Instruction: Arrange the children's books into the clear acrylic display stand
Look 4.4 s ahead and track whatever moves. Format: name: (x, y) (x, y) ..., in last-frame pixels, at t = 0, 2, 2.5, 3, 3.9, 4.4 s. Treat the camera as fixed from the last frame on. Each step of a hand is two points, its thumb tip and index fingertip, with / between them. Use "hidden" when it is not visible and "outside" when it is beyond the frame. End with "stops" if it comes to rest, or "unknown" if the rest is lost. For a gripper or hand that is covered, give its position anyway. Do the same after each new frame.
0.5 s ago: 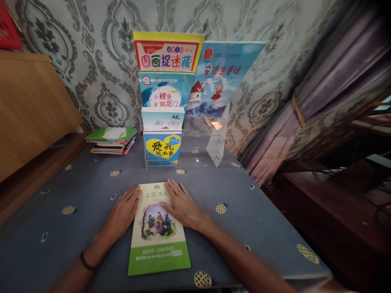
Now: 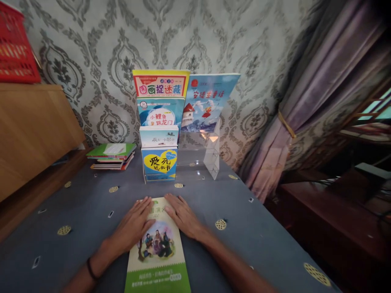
right hand: (165, 207)/(163, 197) (133, 238)/(125, 225) (130, 222)/(129, 205) (145, 213)/(147, 196) (172, 194)/(164, 187) (174, 192)/(167, 185)

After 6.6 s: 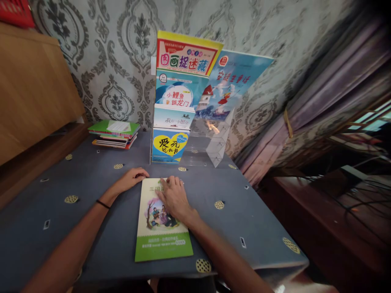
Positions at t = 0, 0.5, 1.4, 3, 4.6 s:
cream and green Three Kingdoms book: (161, 216) (161, 216) (161, 216) (161, 216) (172, 206)
left hand: (145, 177)/(149, 178) (145, 177)/(149, 179) (167, 188)/(176, 184) (172, 240)/(194, 249) (157, 180)/(158, 178)
right hand: (156, 190)/(160, 181) (171, 187)/(172, 180) (177, 182)/(170, 181) (177, 183)/(172, 182) (190, 191)/(182, 185)

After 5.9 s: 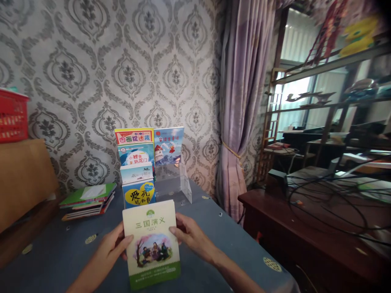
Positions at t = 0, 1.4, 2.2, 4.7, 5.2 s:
cream and green Three Kingdoms book: (152, 246) (173, 103) (170, 116) (173, 125) hidden
left hand: (134, 233)/(139, 225) (162, 98)/(161, 78) (160, 112)/(160, 95) (166, 128)/(164, 128) (169, 130)/(164, 132)
right hand: (170, 229)/(163, 226) (182, 101)/(182, 94) (181, 114)/(181, 110) unknown

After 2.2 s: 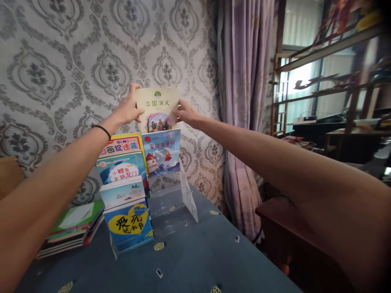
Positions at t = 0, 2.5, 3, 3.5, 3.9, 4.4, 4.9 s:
cream and green Three Kingdoms book: (158, 116) (163, 127) hidden hidden hidden hidden hidden
left hand: (144, 112)/(142, 90) (155, 131)/(154, 132) (159, 134)/(154, 136) (160, 136)/(158, 136) (159, 135)/(154, 135) (158, 135)/(152, 136) (156, 138)/(154, 139)

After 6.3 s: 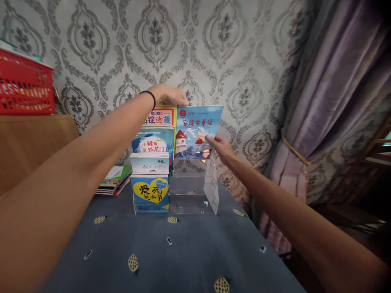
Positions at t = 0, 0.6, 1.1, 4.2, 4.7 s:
blue Andersen fairy tales book: (196, 133) (197, 133) (197, 133) (217, 115) (217, 115)
right hand: (205, 136)/(203, 137) (213, 124)/(218, 123) (212, 123)/(218, 122) (209, 136)/(207, 132) (209, 140)/(209, 132)

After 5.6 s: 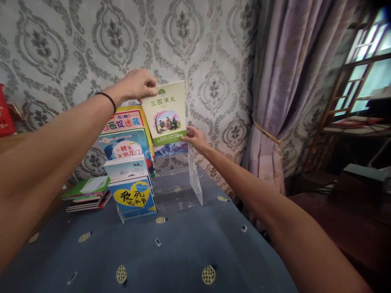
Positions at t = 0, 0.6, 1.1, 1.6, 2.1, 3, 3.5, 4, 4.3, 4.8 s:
cream and green Three Kingdoms book: (166, 115) (168, 131) stops
left hand: (157, 94)/(157, 97) (161, 111)/(160, 110) (156, 96)/(154, 106) (154, 104)/(146, 111) (140, 113)/(145, 109) (137, 114)/(135, 114) (137, 115)/(134, 113) unknown
right hand: (180, 138)/(181, 129) (181, 139)/(182, 131) (181, 133)/(183, 127) (181, 131)/(183, 128) (179, 119)/(182, 120) (176, 118)/(181, 121) unknown

